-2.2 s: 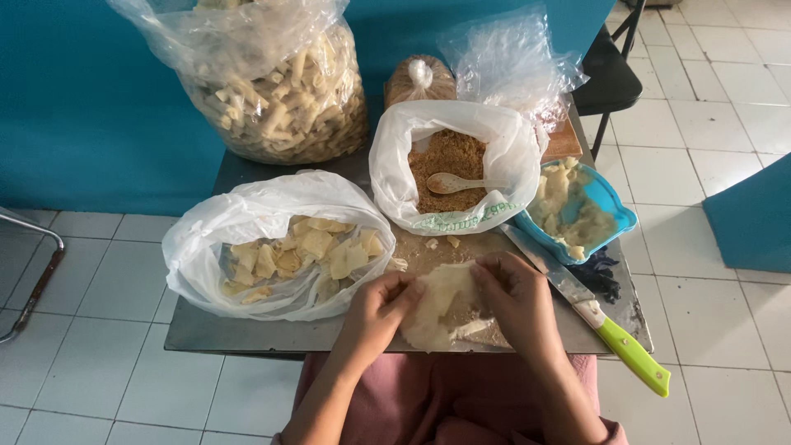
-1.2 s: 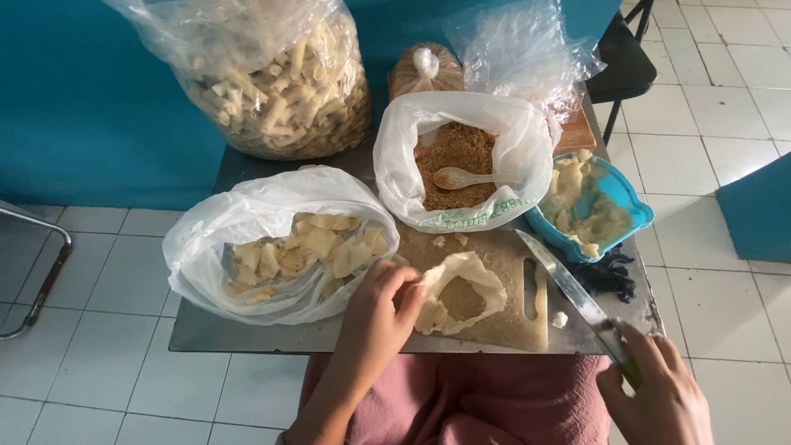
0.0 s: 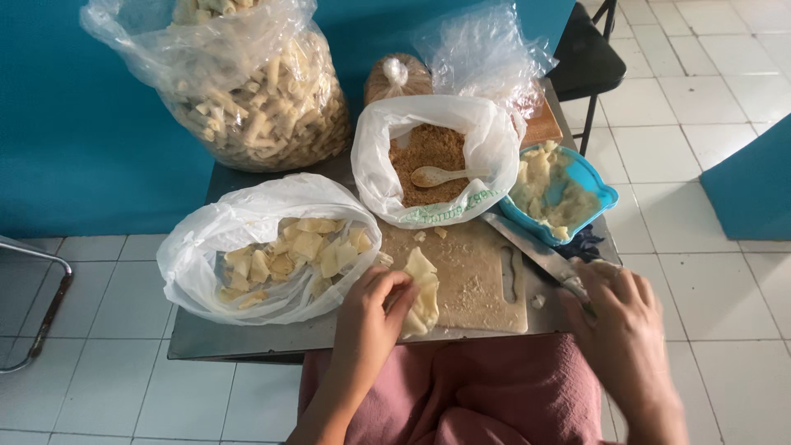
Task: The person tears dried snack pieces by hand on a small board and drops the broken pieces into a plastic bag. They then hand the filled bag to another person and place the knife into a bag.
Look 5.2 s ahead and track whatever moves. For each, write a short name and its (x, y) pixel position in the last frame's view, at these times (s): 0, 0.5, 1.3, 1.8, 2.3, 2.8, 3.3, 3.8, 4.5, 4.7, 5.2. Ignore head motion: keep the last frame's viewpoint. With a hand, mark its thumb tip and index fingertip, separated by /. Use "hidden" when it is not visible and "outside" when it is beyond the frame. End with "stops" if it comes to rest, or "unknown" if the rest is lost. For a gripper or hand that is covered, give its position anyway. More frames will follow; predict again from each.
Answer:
torn pale pastry wrapper: (419, 294) (435, 308) (443, 356) (444, 339) (281, 271) (245, 267) hidden hidden hidden hidden hidden
pale pastry wrapper sheet: hidden hidden hidden hidden hidden hidden hidden hidden (306, 221) (320, 230) (322, 236)
left hand: (414, 289)/(405, 281) (422, 309)/(419, 296) (411, 327)/(428, 317) (412, 335)/(414, 306) (269, 298)/(256, 273) (326, 263)/(313, 231) (254, 228)/(245, 196) (247, 223)/(243, 187) (308, 245)/(292, 223) (306, 242)/(309, 235) (307, 240)/(315, 232)
right hand: (567, 296)/(576, 262) (466, 307)/(454, 307) (475, 377)/(442, 316) (474, 320)/(467, 306) (353, 271)/(342, 260) (355, 238)/(347, 240) (318, 236)/(311, 232) (299, 212)/(274, 208) (316, 214)/(305, 199) (328, 223)/(316, 201) (317, 221)/(318, 219)

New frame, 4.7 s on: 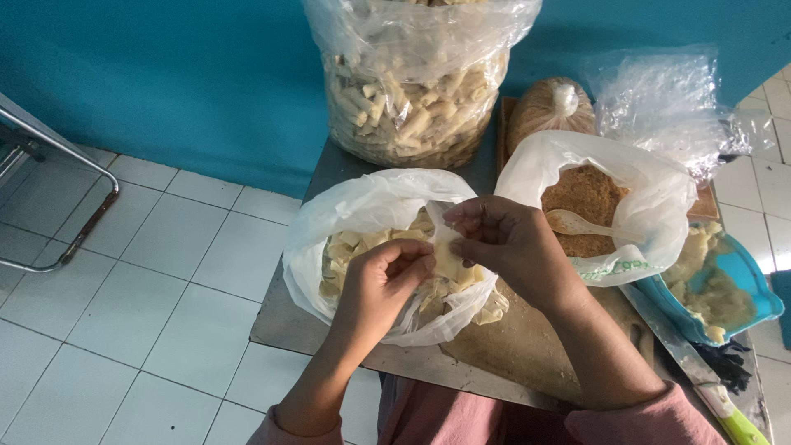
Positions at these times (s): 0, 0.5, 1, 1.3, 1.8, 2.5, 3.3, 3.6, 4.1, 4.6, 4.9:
pale pastry wrapper sheet: (450, 252) (448, 258) (456, 274) (505, 314) (570, 339) (536, 339) (536, 339) (536, 339) (536, 339) (536, 339) (543, 337)
small pastry wrapper scrap: hidden hidden hidden hidden hidden hidden (414, 231) (418, 246) (424, 253) (430, 261) (430, 265)
left hand: (432, 261)/(433, 253) (429, 257)/(436, 249) (441, 272)/(441, 269) (491, 306)/(496, 296) (533, 335)/(554, 310) (417, 281)/(416, 256) (395, 259)/(392, 228) (416, 260)/(411, 241) (384, 242)/(382, 225) (427, 274)/(428, 257) (425, 273)/(425, 263)
right hand: (461, 248)/(451, 219) (450, 243)/(447, 238) (455, 292)/(468, 301) (531, 321)/(533, 292) (580, 348)/(589, 331) (556, 320)/(551, 299) (430, 228)/(430, 234) (440, 240)/(435, 240) (433, 264)/(419, 255) (434, 256)/(429, 258) (435, 280)/(433, 262)

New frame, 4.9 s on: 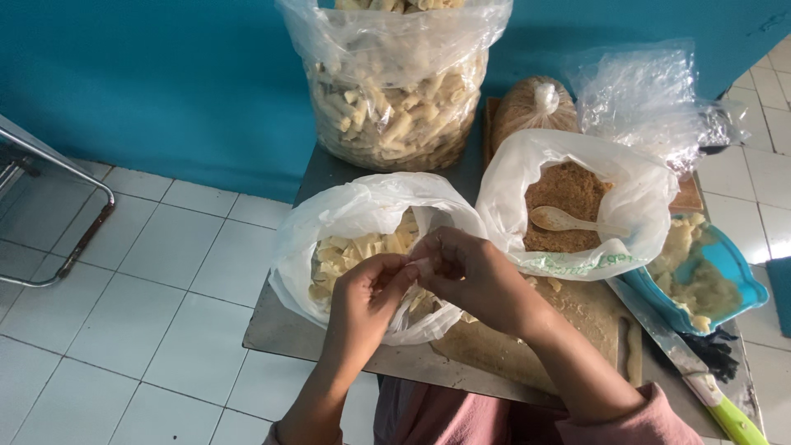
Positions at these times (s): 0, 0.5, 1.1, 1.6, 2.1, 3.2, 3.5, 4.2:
small plastic spoon: (564, 221) (564, 221) (564, 221) (564, 221) (564, 221) (564, 221) (565, 227) (580, 234)
pale pastry wrapper sheet: (531, 333) (543, 330) (538, 331) (545, 333) stops
left hand: (413, 274)/(412, 264) (519, 340)/(520, 320) (537, 372)/(540, 344) (538, 381)/(542, 342) (545, 380)/(547, 345) (530, 342)/(519, 320) (525, 342)/(513, 325) (530, 340)/(514, 333)
right hand: (422, 280)/(420, 263) (559, 339)/(557, 335) (548, 344)/(557, 341) (728, 347)/(710, 328) (697, 352)/(698, 331) (609, 254)/(606, 244) (588, 233)/(593, 222) (608, 235)/(603, 227)

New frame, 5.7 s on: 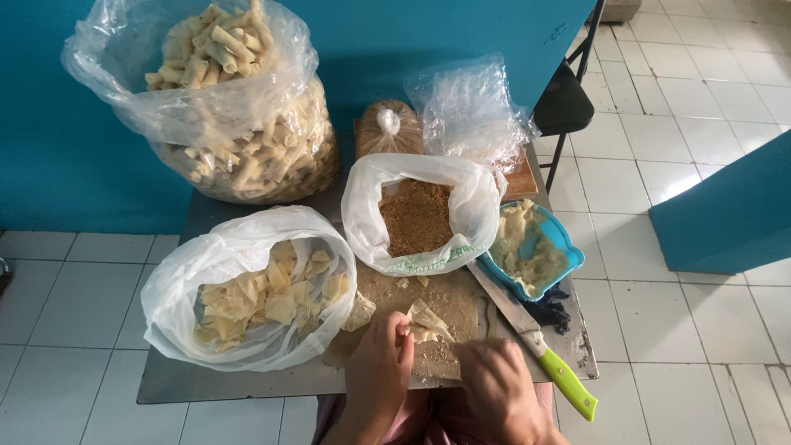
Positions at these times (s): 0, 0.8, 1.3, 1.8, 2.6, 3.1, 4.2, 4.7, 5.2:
left hand: (411, 337)/(403, 322) (411, 335)/(409, 325) (411, 343)/(399, 318) (412, 357)/(406, 333) (413, 348)/(410, 344) (410, 355)/(405, 351) (407, 347)/(413, 335) (414, 359)/(424, 334) (407, 355)/(417, 335)
right hand: (468, 367)/(459, 346) (454, 259)/(461, 232) (435, 335)/(443, 325) (427, 355)/(422, 333) (425, 369)/(433, 340) (428, 374)/(433, 346) (448, 335)/(456, 324) (444, 335)/(447, 322) (432, 334)/(443, 318)

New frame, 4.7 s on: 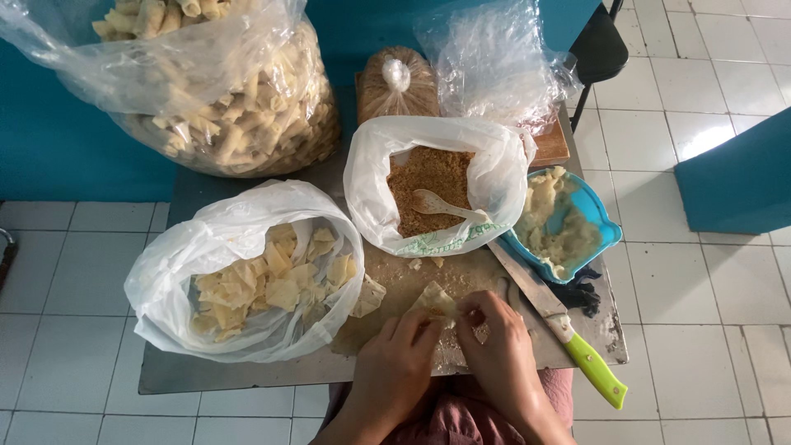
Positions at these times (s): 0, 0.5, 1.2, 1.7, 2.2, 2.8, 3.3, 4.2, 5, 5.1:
left hand: (429, 346)/(439, 319) (421, 341)/(432, 320) (419, 325)/(419, 305) (412, 330)/(422, 313) (415, 324)/(426, 305) (422, 317)/(425, 304) (426, 312)/(418, 304) (418, 309)/(409, 301) (414, 313)/(423, 297) (411, 315)/(421, 295)
right hand: (461, 318)/(464, 305) (448, 317)/(460, 301) (441, 321)/(447, 313) (464, 336)/(443, 315) (443, 317)/(447, 308) (440, 311)/(444, 304) (441, 326)/(444, 307) (439, 317)/(443, 303) (444, 313)/(441, 297) (443, 321)/(439, 300)

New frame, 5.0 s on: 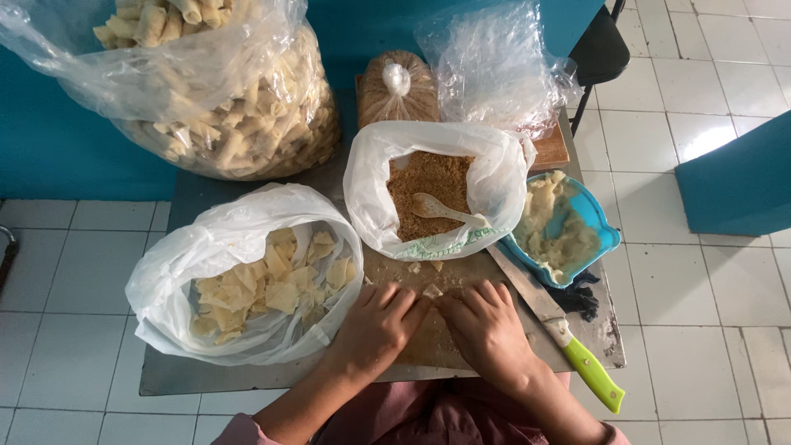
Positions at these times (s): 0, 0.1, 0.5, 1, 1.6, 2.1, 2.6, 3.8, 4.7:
pale pastry wrapper piece: hidden hidden hidden hidden hidden hidden hidden (278, 277) (334, 289)
left hand: (413, 317)/(422, 301) (410, 318)/(420, 299) (408, 307)/(419, 290) (411, 315)/(412, 304) (413, 302)/(422, 286) (362, 304)/(362, 279) (243, 354)/(221, 332) (286, 319)/(266, 306) (320, 315)/(318, 292)
right hand: (443, 317)/(440, 301) (442, 324)/(438, 304) (446, 319)/(441, 299) (441, 311)/(437, 294) (443, 304)/(441, 277) (433, 297)/(430, 280) (271, 135)/(276, 126) (302, 275)/(295, 267) (350, 299)/(343, 286)

